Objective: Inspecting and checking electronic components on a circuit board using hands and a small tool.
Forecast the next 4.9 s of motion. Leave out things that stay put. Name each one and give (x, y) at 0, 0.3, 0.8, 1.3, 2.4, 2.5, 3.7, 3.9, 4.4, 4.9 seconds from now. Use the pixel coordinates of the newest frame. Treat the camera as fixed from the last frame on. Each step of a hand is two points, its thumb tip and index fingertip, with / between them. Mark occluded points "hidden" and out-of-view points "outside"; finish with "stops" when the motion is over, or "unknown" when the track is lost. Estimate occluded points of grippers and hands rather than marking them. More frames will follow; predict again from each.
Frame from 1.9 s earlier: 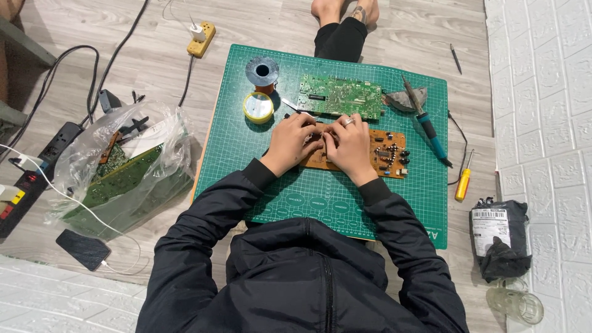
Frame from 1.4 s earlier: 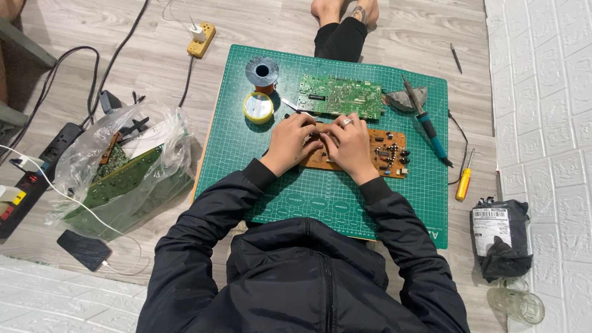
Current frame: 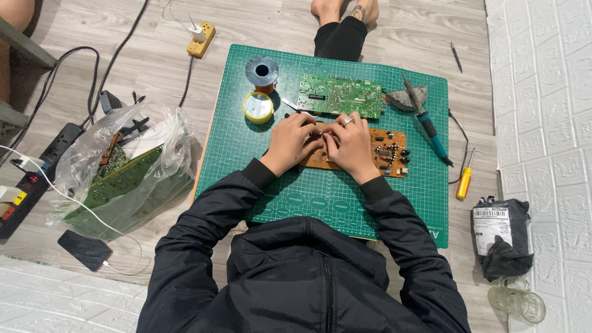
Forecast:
left hand: (321, 143)/(317, 134) (320, 144)/(315, 135) (321, 150)/(312, 137) (309, 147)/(308, 136) (298, 144)/(305, 125) (298, 143)/(304, 127) (304, 138)/(299, 137) (304, 137)/(299, 135) (309, 132)/(303, 127) (315, 134)/(308, 131)

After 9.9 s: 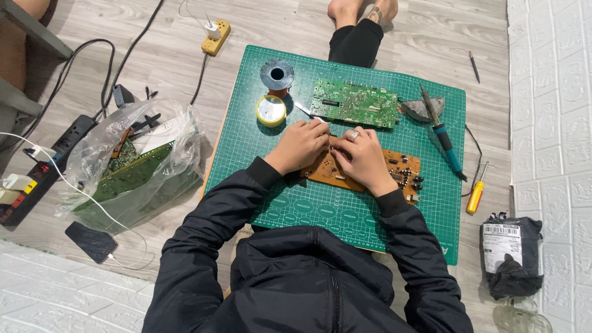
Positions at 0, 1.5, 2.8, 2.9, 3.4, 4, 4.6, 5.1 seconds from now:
left hand: (331, 143)/(323, 140) (325, 145)/(324, 144) (330, 145)/(337, 137) stops

